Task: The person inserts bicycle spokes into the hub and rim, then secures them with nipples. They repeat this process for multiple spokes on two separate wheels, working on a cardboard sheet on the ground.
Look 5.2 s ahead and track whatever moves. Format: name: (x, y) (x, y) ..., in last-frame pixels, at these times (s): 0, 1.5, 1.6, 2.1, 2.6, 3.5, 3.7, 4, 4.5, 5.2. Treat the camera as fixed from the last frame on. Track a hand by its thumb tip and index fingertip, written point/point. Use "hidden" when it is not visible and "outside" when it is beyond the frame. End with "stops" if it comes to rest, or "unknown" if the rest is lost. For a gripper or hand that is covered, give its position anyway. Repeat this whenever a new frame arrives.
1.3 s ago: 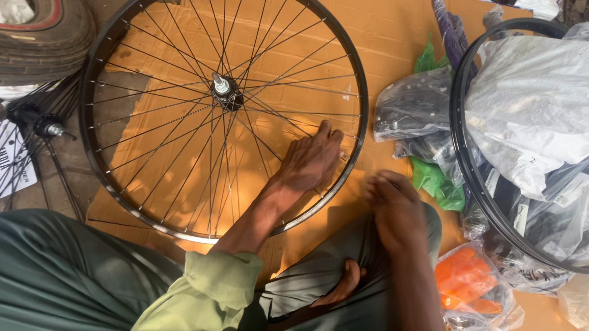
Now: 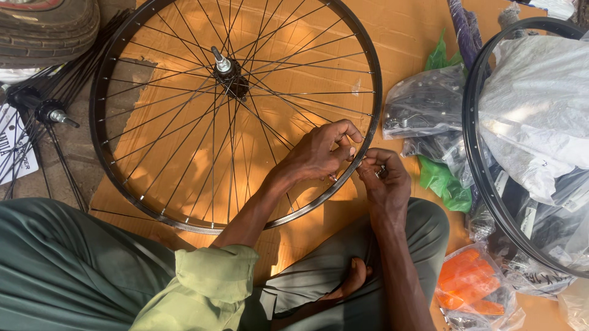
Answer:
left hand: (348, 151)/(356, 141) (351, 155)/(352, 143) (353, 156)/(352, 144) (359, 160)/(356, 139) (354, 144)/(355, 135) (350, 144)/(353, 129) (351, 148)/(354, 127) (351, 149)/(355, 124) (348, 151)/(354, 115) (254, 114)/(238, 100)
right hand: (359, 164)/(363, 154) (361, 163)/(364, 160) (359, 165)/(364, 158) (362, 164)/(362, 158) (357, 164)/(359, 157) (355, 164)/(359, 156) (355, 164)/(361, 154) (354, 164)/(362, 153) (357, 164)/(362, 152) (367, 170)/(361, 174)

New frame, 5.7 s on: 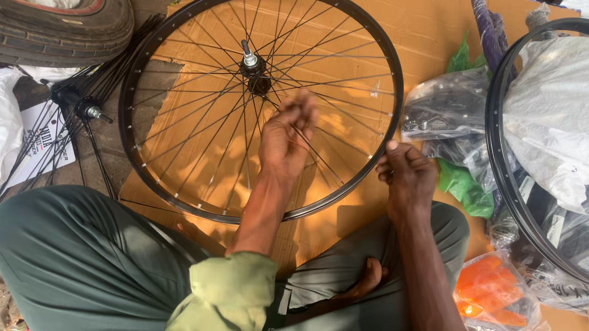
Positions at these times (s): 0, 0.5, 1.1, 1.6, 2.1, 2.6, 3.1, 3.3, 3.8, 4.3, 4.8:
left hand: (296, 104)/(290, 95) (328, 115)/(299, 110) (376, 137)/(369, 142) (368, 133)/(372, 129) (367, 134)/(370, 129) (376, 135)/(375, 122) (376, 135)/(376, 120) (372, 137)/(378, 122) (368, 130)/(377, 123) (373, 141)/(378, 122) (375, 132)/(376, 113)
right hand: (392, 143)/(384, 154) (408, 138)/(402, 133) (408, 136)/(408, 128) (384, 148)/(393, 144) (381, 151)/(385, 146) (380, 151)/(384, 144) (384, 150)/(384, 147) (381, 152)/(384, 145) (385, 149)/(388, 149) (381, 148)/(385, 143) (382, 147)/(383, 143)

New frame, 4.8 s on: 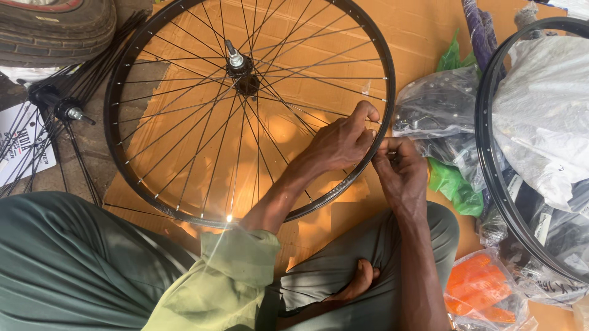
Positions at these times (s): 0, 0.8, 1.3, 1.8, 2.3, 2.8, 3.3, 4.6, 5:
left hand: (366, 133)/(367, 114) (368, 132)/(373, 104) (373, 121)/(375, 98) (359, 133)/(353, 128) (362, 138)/(371, 129) (360, 138)/(368, 127) (366, 144)/(370, 128) (368, 140)/(370, 113) (363, 133)/(347, 125)
right hand: (374, 149)/(375, 145) (391, 143)/(388, 147) (373, 153)/(371, 163) (389, 141)/(384, 134) (378, 153)/(383, 150) (374, 158)/(382, 156) (372, 153)/(375, 148) (373, 156)/(375, 150) (369, 158)/(373, 148)

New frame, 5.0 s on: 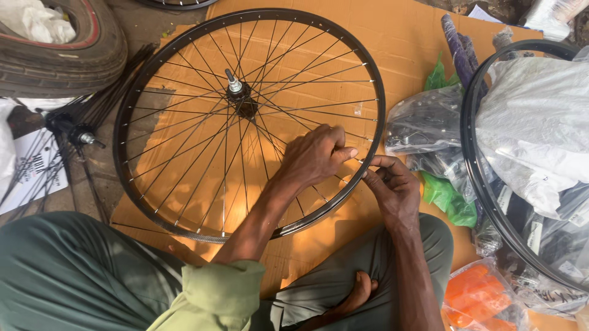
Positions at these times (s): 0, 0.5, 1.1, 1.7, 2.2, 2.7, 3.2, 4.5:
left hand: (357, 150)/(342, 143) (370, 161)/(355, 163) (369, 154)/(358, 161) (361, 155)/(353, 163) (279, 89)/(253, 61) (300, 89)/(284, 90) (354, 173)/(350, 163) (325, 210)/(313, 216)
right hand: (365, 174)/(368, 164) (368, 166)/(366, 161) (371, 167)/(371, 162) (371, 168)/(368, 161) (349, 226)/(337, 227) (395, 144)/(386, 137) (368, 163)/(366, 157) (374, 156)/(373, 150)

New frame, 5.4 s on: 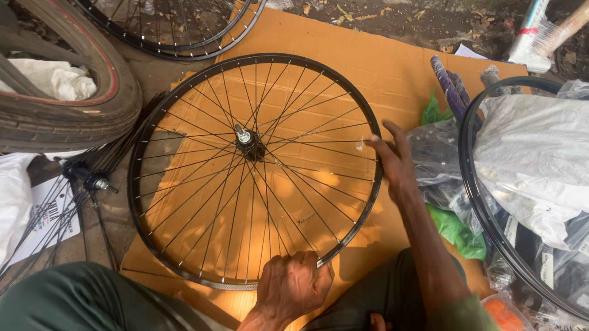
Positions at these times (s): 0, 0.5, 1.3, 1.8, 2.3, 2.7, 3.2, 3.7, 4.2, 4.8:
black spoked bicycle wheel: (253, 152) (253, 141) hidden hidden hidden hidden hidden outside outside outside
left hand: (321, 266)/(308, 274) (318, 267)/(307, 273) (301, 90)/(282, 112) outside/(269, 13) outside/(362, 46) (352, 67)/(324, 105) (218, 73)/outside (194, 136)/(184, 132) (204, 142)/(199, 142) (200, 146)/(198, 144)
right hand: (373, 139)/(385, 124) (364, 130)/(366, 107) (423, 143)/(401, 146) (404, 152)/(393, 157) (379, 157)/(365, 163) (380, 122)/(397, 103) (344, 46)/(370, 45) outside outside outside

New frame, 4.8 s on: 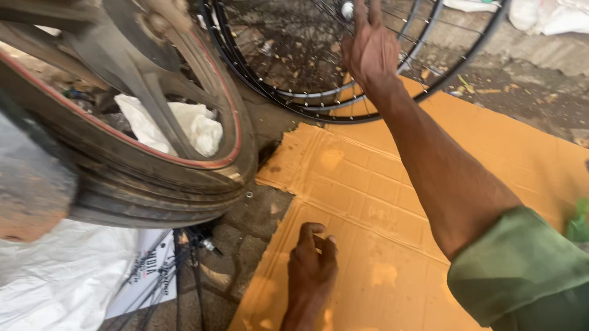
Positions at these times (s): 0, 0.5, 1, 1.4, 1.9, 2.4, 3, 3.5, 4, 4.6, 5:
black spoked bicycle wheel: (359, 18) (456, 213) stops
hub with loose black spokes: (198, 236) (198, 236) (198, 236) (198, 236) (198, 236) (198, 236) (198, 236) (198, 236) (198, 236) (198, 236) (193, 270)
left hand: (330, 240)/(322, 233) (324, 246)/(315, 237) (296, 264)/(288, 255) (319, 263)/(311, 254) (331, 285)/(324, 275) (346, 288)/(339, 279) (276, 246)/(294, 249) (227, 255)/(279, 245) (282, 263)/(263, 248) (223, 253)/(183, 228) (215, 254)/(195, 220)
right hand: (351, 41)/outside (429, 193)/(433, 187) unknown

